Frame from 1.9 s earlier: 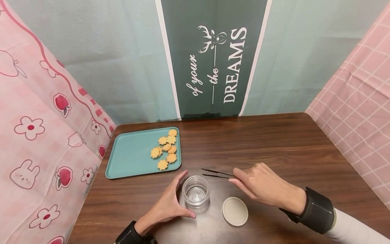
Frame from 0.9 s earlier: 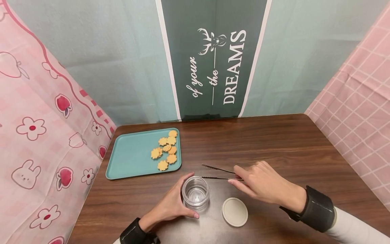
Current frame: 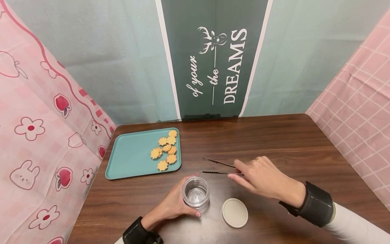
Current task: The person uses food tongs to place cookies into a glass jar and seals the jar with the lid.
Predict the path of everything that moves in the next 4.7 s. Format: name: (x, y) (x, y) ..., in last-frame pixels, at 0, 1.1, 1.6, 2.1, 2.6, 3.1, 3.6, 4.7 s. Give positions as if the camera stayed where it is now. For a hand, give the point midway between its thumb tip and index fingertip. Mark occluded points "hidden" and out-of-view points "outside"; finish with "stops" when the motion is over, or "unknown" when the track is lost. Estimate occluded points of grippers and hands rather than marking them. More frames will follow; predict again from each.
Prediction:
metal food tongs: (225, 169) (225, 163) (223, 161) (221, 158) (217, 157) (210, 157) (208, 158) (201, 158)
right hand: (242, 178) (238, 169) (235, 166) (233, 163) (228, 163) (222, 163) (219, 163) (210, 162)

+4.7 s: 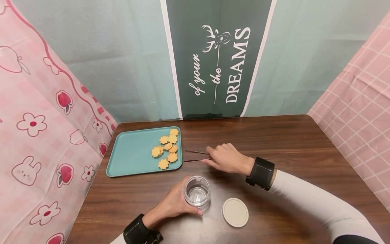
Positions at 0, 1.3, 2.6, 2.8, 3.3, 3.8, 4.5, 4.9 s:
metal food tongs: (202, 157) (193, 157) (187, 157) (187, 157) (186, 157) (187, 157) (189, 157) (190, 155)
clear glass jar: (197, 192) (198, 192) (197, 192) (197, 192) (195, 190) (188, 188) (182, 187) (181, 186)
left hand: (205, 198) (205, 198) (204, 197) (204, 197) (202, 194) (196, 191) (190, 189) (189, 189)
right hand: (212, 161) (201, 161) (194, 161) (194, 161) (193, 161) (195, 162) (198, 161) (199, 160)

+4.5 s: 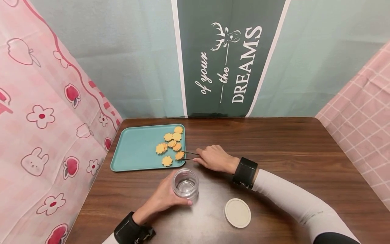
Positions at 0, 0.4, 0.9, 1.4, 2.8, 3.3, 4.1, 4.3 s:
metal food tongs: (193, 156) (194, 154) (195, 151) (197, 150) (203, 173) (203, 176) stops
flower-shaped cookie: (180, 155) (180, 154) (180, 151) (182, 148) (184, 173) (184, 177) (187, 179) (186, 180)
right hand: (202, 160) (203, 159) (204, 156) (207, 155) (216, 178) stops

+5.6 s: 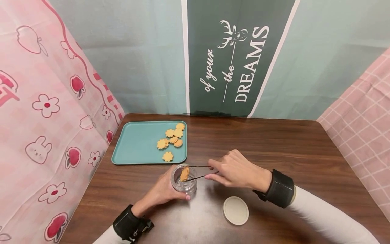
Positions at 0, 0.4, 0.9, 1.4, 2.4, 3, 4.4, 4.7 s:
metal food tongs: (203, 171) (203, 172) (203, 171) (203, 169) (201, 161) (195, 149) (184, 152) (182, 153)
right hand: (216, 176) (215, 176) (216, 170) (213, 176) (212, 168) (207, 156) (192, 155) (190, 158)

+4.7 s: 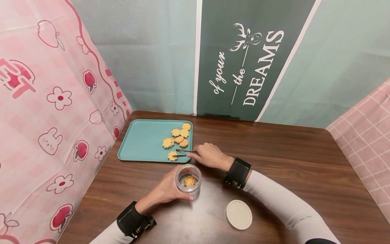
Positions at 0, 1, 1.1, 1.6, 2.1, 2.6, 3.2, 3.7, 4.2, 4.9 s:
metal food tongs: (188, 153) (186, 154) (186, 153) (188, 151) (190, 150) (195, 148) (203, 144) (210, 146) (213, 153) (214, 164)
flower-shaped cookie: (172, 156) (172, 155) (173, 155) (175, 153) (177, 152) (180, 149) (186, 145) (191, 146) (192, 153) (192, 165)
right hand: (196, 158) (194, 159) (194, 159) (197, 157) (198, 156) (204, 154) (213, 151) (221, 153) (225, 161) (226, 172)

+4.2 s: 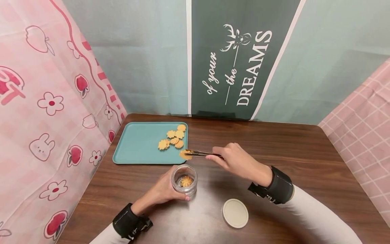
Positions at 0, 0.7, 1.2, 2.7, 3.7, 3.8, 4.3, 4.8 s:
metal food tongs: (205, 154) (206, 165) (206, 168) (210, 156) (202, 149) (201, 149) (198, 148) (196, 147)
flower-shaped cookie: (186, 155) (185, 166) (185, 170) (187, 181) stops
right hand: (217, 161) (219, 172) (219, 175) (218, 164) (211, 156) (210, 156) (206, 153) (205, 151)

